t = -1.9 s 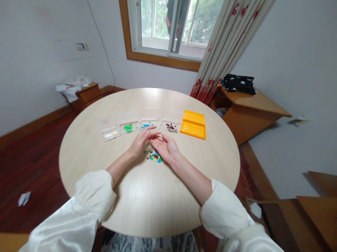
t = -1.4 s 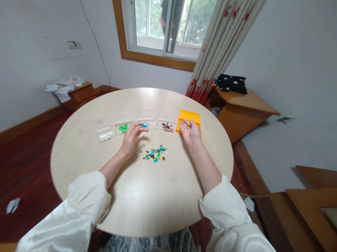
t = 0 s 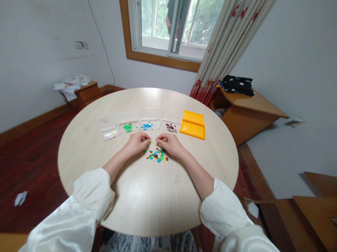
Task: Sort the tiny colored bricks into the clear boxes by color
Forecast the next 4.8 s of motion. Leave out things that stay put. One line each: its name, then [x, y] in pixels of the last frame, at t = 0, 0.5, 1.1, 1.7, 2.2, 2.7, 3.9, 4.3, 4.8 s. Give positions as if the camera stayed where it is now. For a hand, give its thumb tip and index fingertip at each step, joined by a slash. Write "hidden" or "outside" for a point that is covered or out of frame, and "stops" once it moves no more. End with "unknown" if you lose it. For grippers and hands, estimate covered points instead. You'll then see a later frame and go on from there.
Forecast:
tiny yellow brick: [157, 147] [157, 147] [157, 147] [156, 143] hidden hidden [154, 139] hidden hidden
left hand: [150, 140]/[151, 142] [151, 143]/[155, 142] [150, 144]/[152, 145] [137, 128]/[139, 127] [112, 123]/[110, 127] [119, 121]/[120, 123] [147, 133]/[147, 136] [114, 124]/[114, 130] [112, 125]/[109, 132]
right hand: [156, 141]/[155, 143] [165, 130]/[164, 128] [190, 123]/[187, 119] [158, 142]/[154, 143] [157, 145]/[155, 147] [157, 141]/[157, 142] [154, 138]/[151, 140] [152, 148]/[149, 150] [151, 150]/[147, 152]

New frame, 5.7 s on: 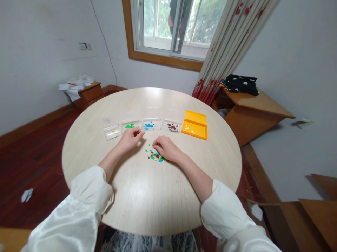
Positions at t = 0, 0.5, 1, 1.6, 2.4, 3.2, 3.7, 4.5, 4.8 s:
tiny green brick: [146, 150] [146, 150] [146, 150] [146, 150] [146, 150] [146, 150] [146, 150] [146, 149] [147, 138]
left hand: [144, 132]/[139, 138] [144, 133]/[141, 138] [144, 134]/[140, 139] [146, 132]/[144, 138] [153, 140]/[151, 144] [131, 124]/[127, 131] [112, 125]/[110, 133] [148, 151]/[148, 150] [150, 136]/[150, 139]
right hand: [155, 147]/[153, 148] [154, 148]/[152, 150] [154, 147]/[150, 149] [155, 143]/[152, 143] [153, 140]/[148, 139] [155, 140]/[150, 137] [152, 145]/[148, 144] [154, 144]/[152, 145] [158, 137]/[154, 137]

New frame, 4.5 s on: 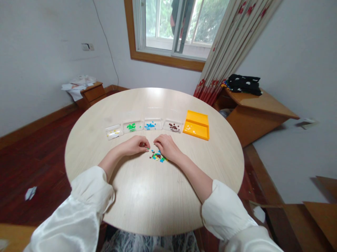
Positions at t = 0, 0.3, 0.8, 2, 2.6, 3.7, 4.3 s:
tiny green brick: [148, 149] [149, 138] [152, 138] hidden hidden hidden hidden
left hand: [150, 151]/[150, 150] [152, 136]/[152, 139] [153, 139]/[153, 135] [130, 125]/[131, 124] [138, 126]/[136, 132] [158, 148]/[160, 150] [153, 144]/[155, 143]
right hand: [156, 144]/[153, 145] [160, 137]/[156, 137] [159, 135]/[159, 132] [162, 141]/[155, 141] [164, 147]/[158, 150] [165, 145]/[161, 147] [167, 141]/[164, 142]

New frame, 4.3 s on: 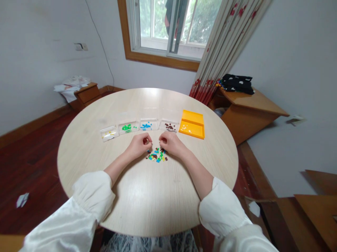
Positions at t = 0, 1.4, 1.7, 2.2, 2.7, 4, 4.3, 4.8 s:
left hand: [149, 144]/[151, 144] [151, 133]/[153, 136] [154, 137]/[156, 143] [152, 141]/[153, 145] [153, 148]/[159, 149] [155, 142]/[155, 141] [155, 143]/[154, 140] [157, 141]/[155, 145]
right hand: [163, 141]/[160, 142] [157, 137]/[152, 135] [152, 139]/[150, 140] [193, 121]/[192, 124] [168, 140]/[165, 141] [161, 138]/[161, 139] [158, 143]/[157, 140] [156, 142]/[152, 143]

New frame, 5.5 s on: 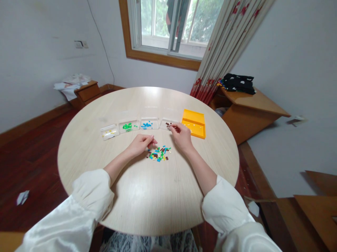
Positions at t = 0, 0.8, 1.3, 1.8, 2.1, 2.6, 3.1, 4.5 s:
tiny brown brick: [164, 146] [164, 146] [163, 146] [163, 146] [163, 146] [167, 129] hidden hidden
left hand: [157, 136]/[157, 145] [154, 142]/[157, 143] [151, 147]/[158, 150] [154, 145]/[156, 147] [157, 150]/[158, 151] [157, 151]/[158, 152] [154, 150]/[156, 153] [151, 138]/[153, 138]
right hand: [171, 127]/[168, 128] [175, 126]/[171, 121] [165, 150]/[160, 152] [164, 146]/[161, 148] [165, 145]/[162, 147] [169, 132]/[164, 130] [164, 142]/[161, 141] [170, 128]/[171, 127]

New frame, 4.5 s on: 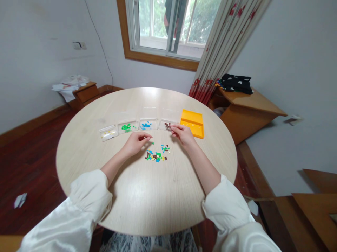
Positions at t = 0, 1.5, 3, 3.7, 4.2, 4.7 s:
tiny brown brick: [167, 146] hidden [168, 128] hidden hidden hidden
left hand: [150, 138]/[152, 139] [153, 138]/[148, 138] [152, 146]/[154, 147] [144, 132]/[144, 132] [126, 124]/[127, 121] [129, 123]/[132, 123]
right hand: [169, 128]/[170, 127] [155, 139]/[154, 141] [169, 131]/[165, 128] [168, 150]/[163, 150] [168, 150]/[164, 150] [166, 146]/[165, 148]

